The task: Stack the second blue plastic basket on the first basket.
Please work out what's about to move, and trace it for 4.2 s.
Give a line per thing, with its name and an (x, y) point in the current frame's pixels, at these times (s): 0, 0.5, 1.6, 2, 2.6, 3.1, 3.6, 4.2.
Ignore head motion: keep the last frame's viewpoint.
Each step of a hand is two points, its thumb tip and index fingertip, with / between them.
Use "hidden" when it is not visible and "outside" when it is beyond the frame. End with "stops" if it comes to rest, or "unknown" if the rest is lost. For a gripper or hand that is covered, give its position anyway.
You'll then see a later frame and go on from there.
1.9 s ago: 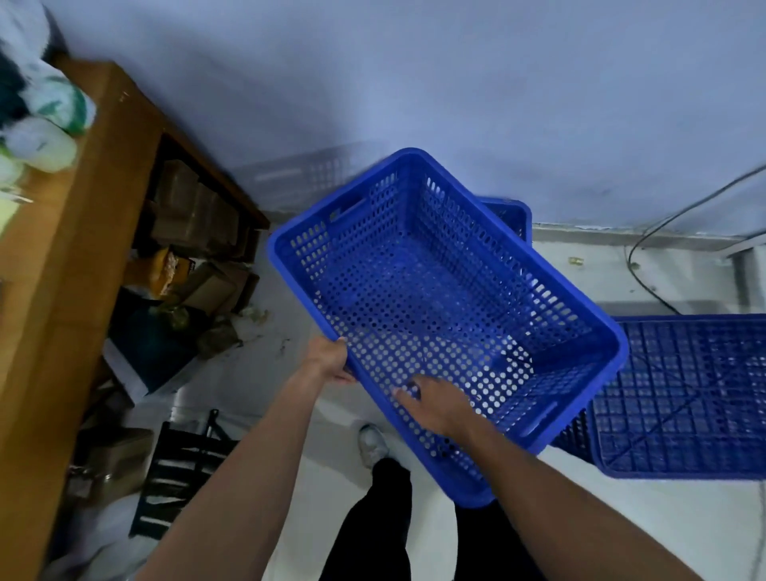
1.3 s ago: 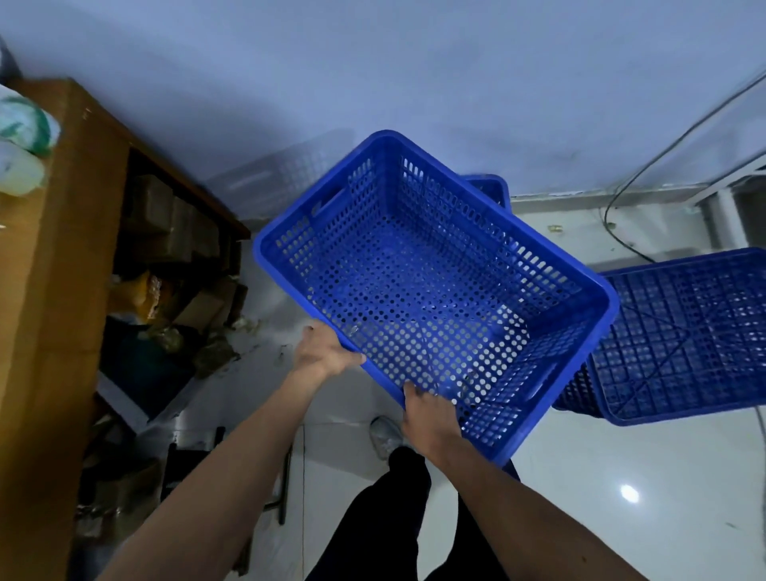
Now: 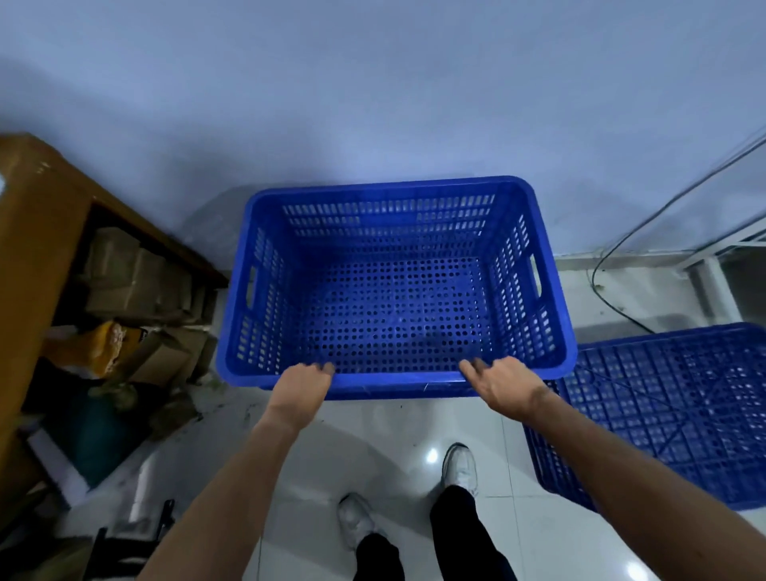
blue perforated plastic basket: (393, 291) (395, 266) (395, 269) (390, 273) (392, 270) (383, 275) stops
left hand: (307, 381)/(321, 366) (310, 353)/(322, 339) (320, 366)/(326, 342) (298, 361)/(304, 348) (298, 360)/(305, 353) (286, 365)/(293, 358) (287, 361)/(294, 357) (314, 416)/(306, 368)
right hand: (486, 371)/(468, 356) (491, 339)/(467, 323) (469, 351)/(475, 336) (508, 349)/(514, 333) (508, 344)/(515, 327) (493, 346)/(499, 331) (493, 345)/(501, 330) (516, 376)/(516, 338)

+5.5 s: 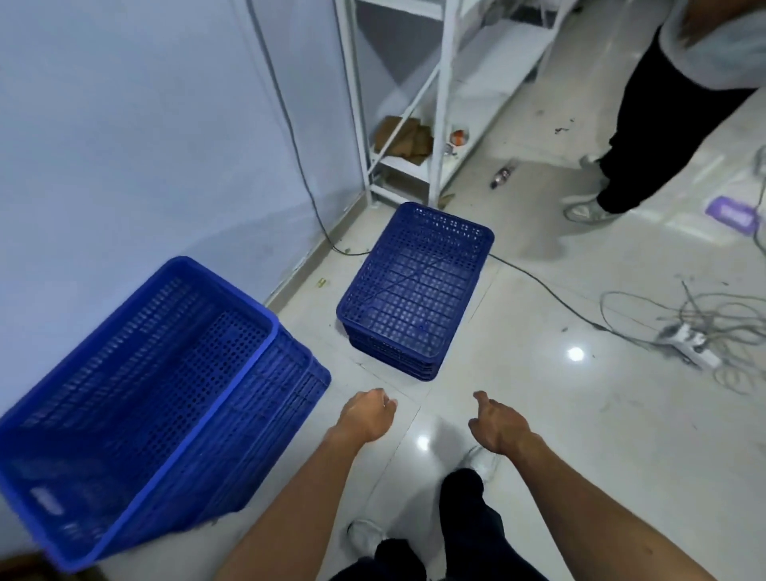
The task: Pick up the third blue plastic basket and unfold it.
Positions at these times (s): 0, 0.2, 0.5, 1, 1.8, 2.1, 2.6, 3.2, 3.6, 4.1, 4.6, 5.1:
blue perforated plastic basket: (415, 287) (415, 287) (415, 287) (415, 287) (417, 282) (416, 282) (444, 300) (480, 320) (473, 310) (457, 291) (432, 286) (424, 287)
left hand: (391, 398)/(381, 407) (415, 373)/(401, 386) (427, 341)/(417, 355) (399, 300)/(391, 313) (360, 287)/(357, 283) (354, 287)/(357, 282) (379, 300)/(383, 297) (422, 326)/(417, 318) (434, 306)/(432, 303) (468, 288)/(465, 293) (401, 267)/(394, 264) (383, 270)/(378, 273)
right hand: (475, 419)/(479, 393) (500, 404)/(503, 384) (521, 369)/(524, 352) (483, 336)/(489, 340) (456, 304)/(462, 317) (460, 306)/(463, 313) (488, 329)/(492, 336) (533, 347)/(535, 358) (521, 329)/(524, 342) (465, 294)/(467, 302) (466, 312)/(483, 314) (451, 308)/(451, 317)

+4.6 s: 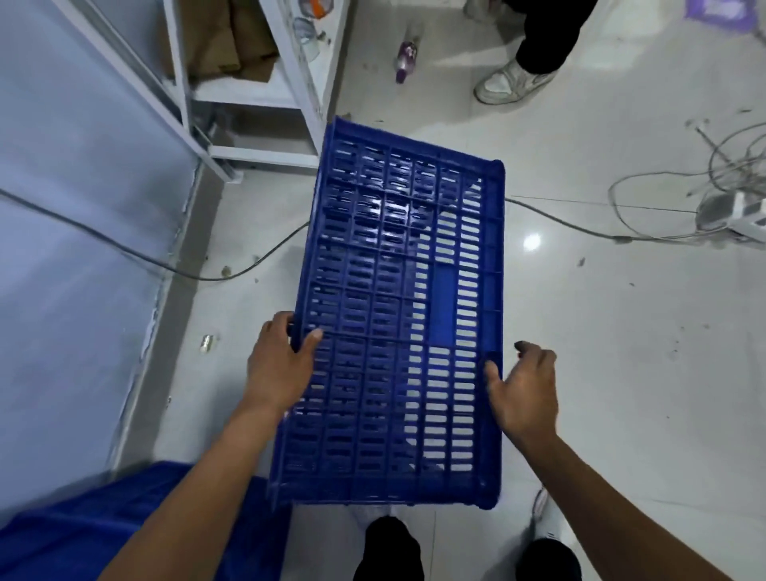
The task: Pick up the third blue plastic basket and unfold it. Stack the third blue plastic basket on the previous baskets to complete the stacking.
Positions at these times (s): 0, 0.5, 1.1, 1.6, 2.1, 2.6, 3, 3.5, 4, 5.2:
blue perforated plastic basket: (395, 317) (375, 317) (500, 332) (552, 325) (521, 328) (450, 335) (391, 330) (368, 326) (376, 325) (725, 498)
left hand: (320, 328)/(303, 320) (288, 333)/(281, 337) (398, 336)/(385, 340) (439, 352)/(413, 317) (545, 321)/(521, 312) (382, 341)/(364, 322) (294, 342)/(280, 336) (279, 337)/(268, 336) (279, 321)/(270, 324) (257, 468)/(194, 479)
right hand: (489, 362)/(518, 348) (453, 357)/(461, 376) (574, 372)/(573, 390) (631, 372)/(646, 410) (527, 377)/(547, 396) (490, 388)/(494, 405) (506, 380)/(516, 380) (479, 328)/(499, 332) (482, 319)/(491, 316) outside

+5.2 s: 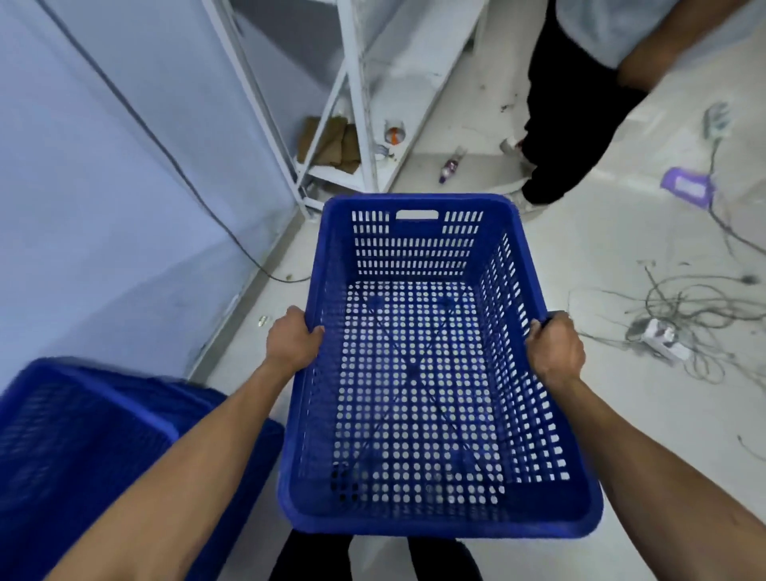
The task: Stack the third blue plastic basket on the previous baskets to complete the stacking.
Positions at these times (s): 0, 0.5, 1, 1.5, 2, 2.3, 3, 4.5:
blue perforated plastic basket: (425, 359) (393, 403) outside outside outside outside outside outside
left hand: (321, 325)/(305, 325) (211, 399)/(183, 410) outside unknown
right hand: (540, 322)/(548, 327) (521, 285)/(533, 287) (280, 335)/(307, 326) outside outside outside outside outside

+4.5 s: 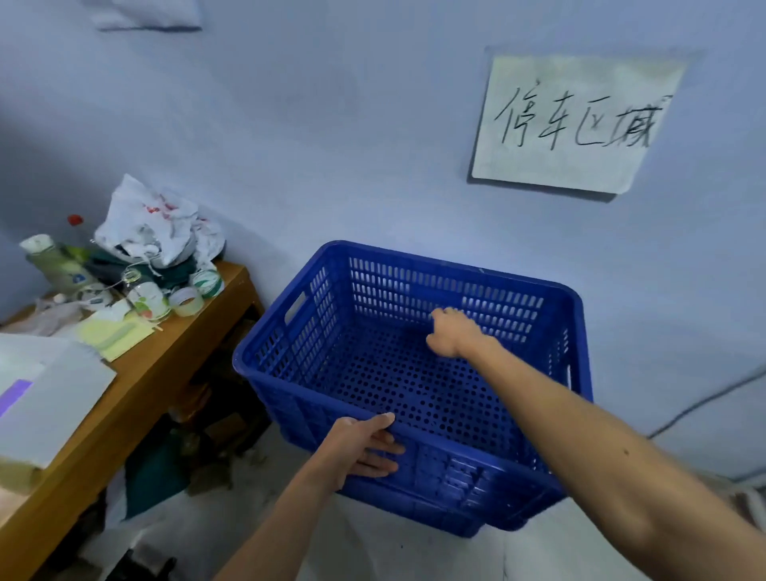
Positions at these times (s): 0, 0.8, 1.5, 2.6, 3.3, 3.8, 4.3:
blue perforated plastic basket: (419, 371) (389, 371) (398, 364) (405, 340) stops
left hand: (399, 416)/(393, 444) (356, 405)/(322, 395) (324, 411)/(311, 401) (340, 378)/(331, 365) (336, 385)/(325, 370) (338, 390)/(324, 370) (336, 409)/(326, 372)
right hand: (430, 336)/(436, 316) (397, 441)/(420, 412) (416, 446)/(425, 422) (429, 405)/(434, 385) (425, 412)/(434, 396) (428, 413)/(439, 399) (429, 412)/(440, 386)

